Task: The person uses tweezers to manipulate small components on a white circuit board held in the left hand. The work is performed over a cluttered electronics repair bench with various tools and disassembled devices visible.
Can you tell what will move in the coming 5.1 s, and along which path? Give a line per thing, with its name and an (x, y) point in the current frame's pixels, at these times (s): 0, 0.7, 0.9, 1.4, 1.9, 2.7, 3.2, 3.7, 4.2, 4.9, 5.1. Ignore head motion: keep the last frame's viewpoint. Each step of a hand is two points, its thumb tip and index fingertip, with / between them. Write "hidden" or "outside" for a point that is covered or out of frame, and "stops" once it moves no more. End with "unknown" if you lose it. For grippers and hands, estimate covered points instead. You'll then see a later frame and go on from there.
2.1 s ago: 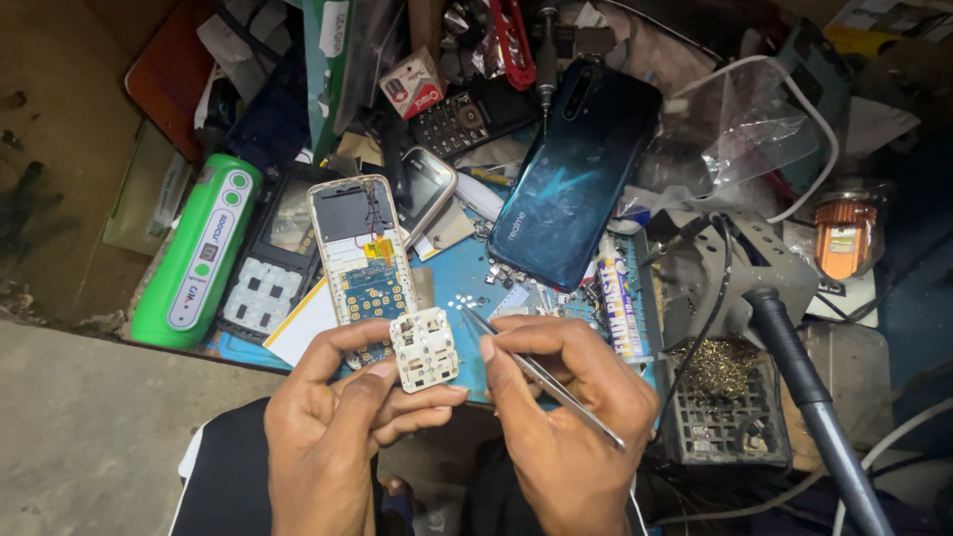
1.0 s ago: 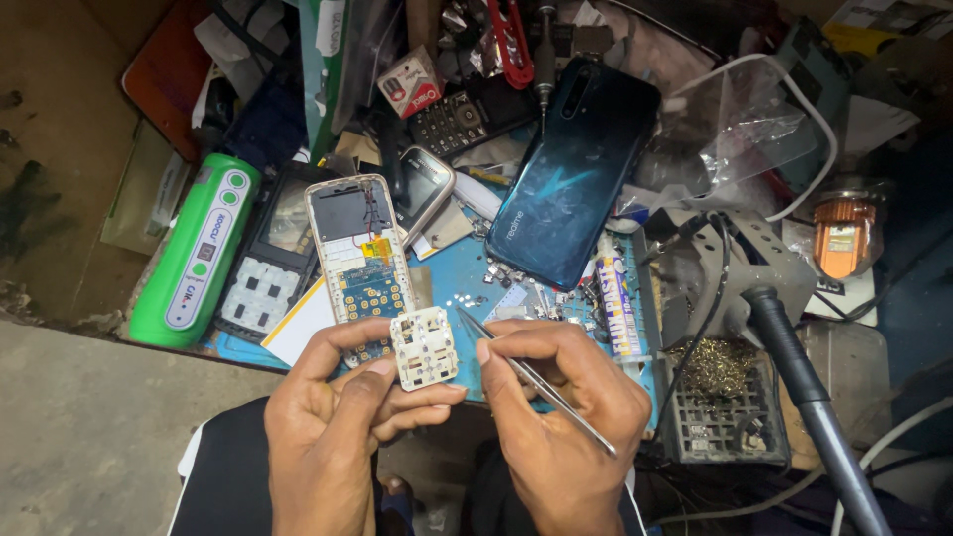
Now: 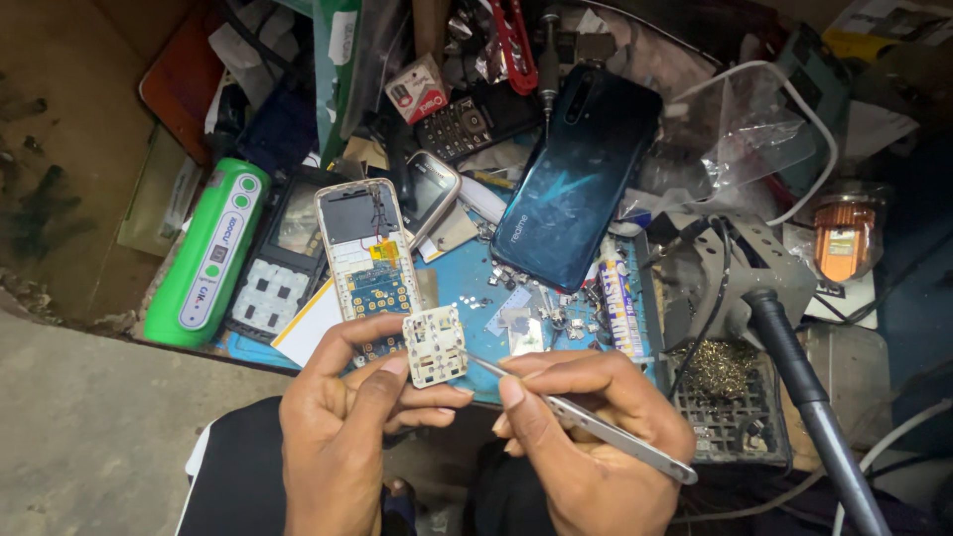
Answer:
metal tweezers: (582, 418) (541, 406) (538, 403) (535, 407) (539, 406) (540, 374) (546, 372) (543, 390) (542, 394) stops
left hand: (396, 355)/(402, 314) (398, 353)/(406, 319) (397, 353)/(407, 319) (397, 354)/(407, 320) (397, 353)/(408, 320) (409, 355)/(423, 324) stops
right hand: (516, 386)/(532, 386) (474, 384)/(491, 377) (472, 380)/(489, 373) (469, 387)/(483, 377) (473, 387)/(491, 377) (469, 359)/(487, 348) (473, 363)/(491, 349) (472, 380)/(484, 365) (473, 381)/(486, 365) (471, 381)/(484, 372) (469, 383)/(481, 375)

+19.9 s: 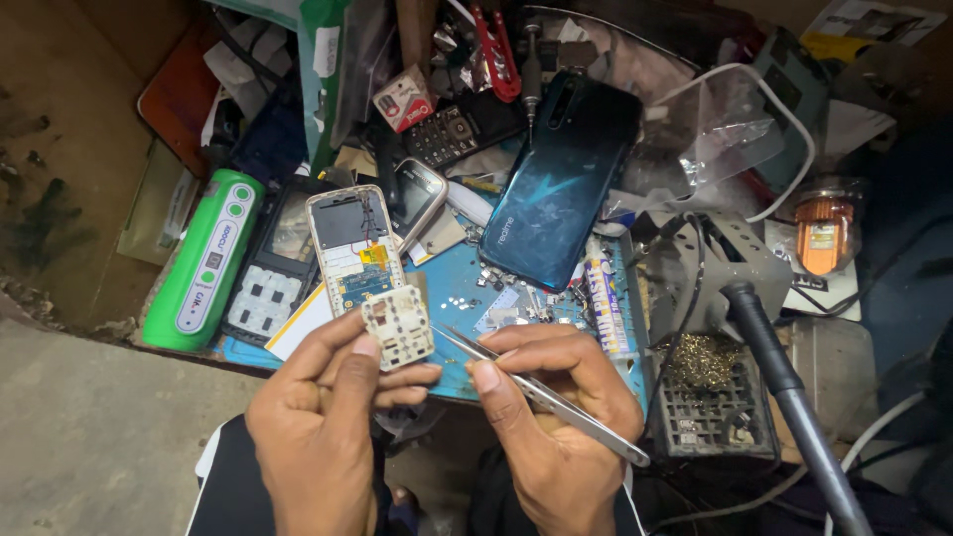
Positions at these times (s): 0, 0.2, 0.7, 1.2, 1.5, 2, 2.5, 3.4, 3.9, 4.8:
small white keypad circuit board: (399, 329) (403, 327) (421, 330) (419, 330) (417, 330) stops
metal tweezers: (546, 396) (549, 394) (552, 393) (576, 409) (567, 397) (561, 392) (533, 365) (524, 368) stops
left hand: (368, 342)/(379, 311) (372, 338)/(382, 306) (390, 339)/(398, 314) (390, 338)/(400, 313) (387, 338)/(394, 314) stops
right hand: (486, 371)/(506, 364) (486, 369)/(509, 359) (490, 366)/(507, 359) (519, 369)/(538, 364) (513, 365)/(529, 361) (504, 360)/(517, 356) (483, 340)/(493, 336) (483, 344)/(490, 339) stops

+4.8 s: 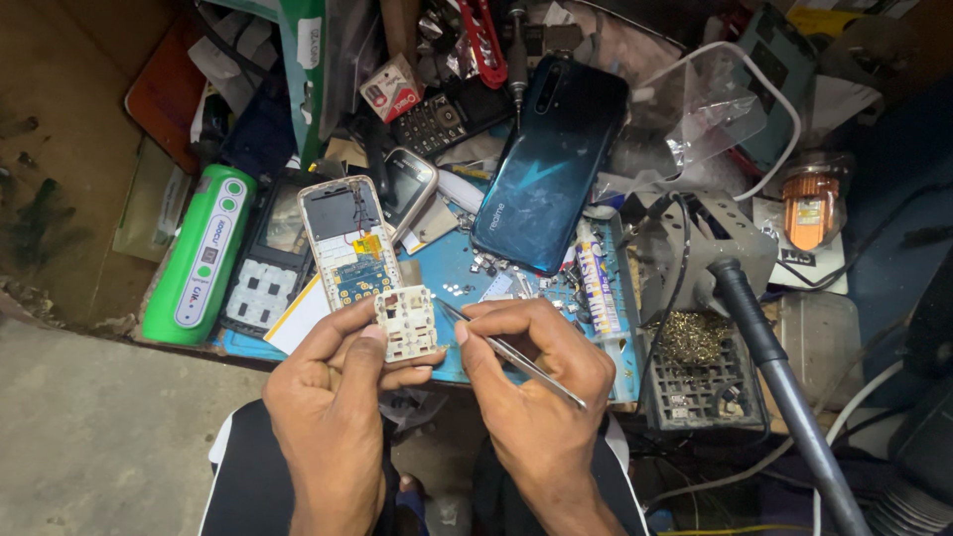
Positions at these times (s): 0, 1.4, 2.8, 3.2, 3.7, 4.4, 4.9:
right hand: (468, 332)/(477, 327) (475, 325)/(485, 323) (455, 351)/(471, 340) (452, 352)/(468, 344) (449, 348)/(466, 340) (447, 354)/(463, 343) (450, 357)/(467, 346)

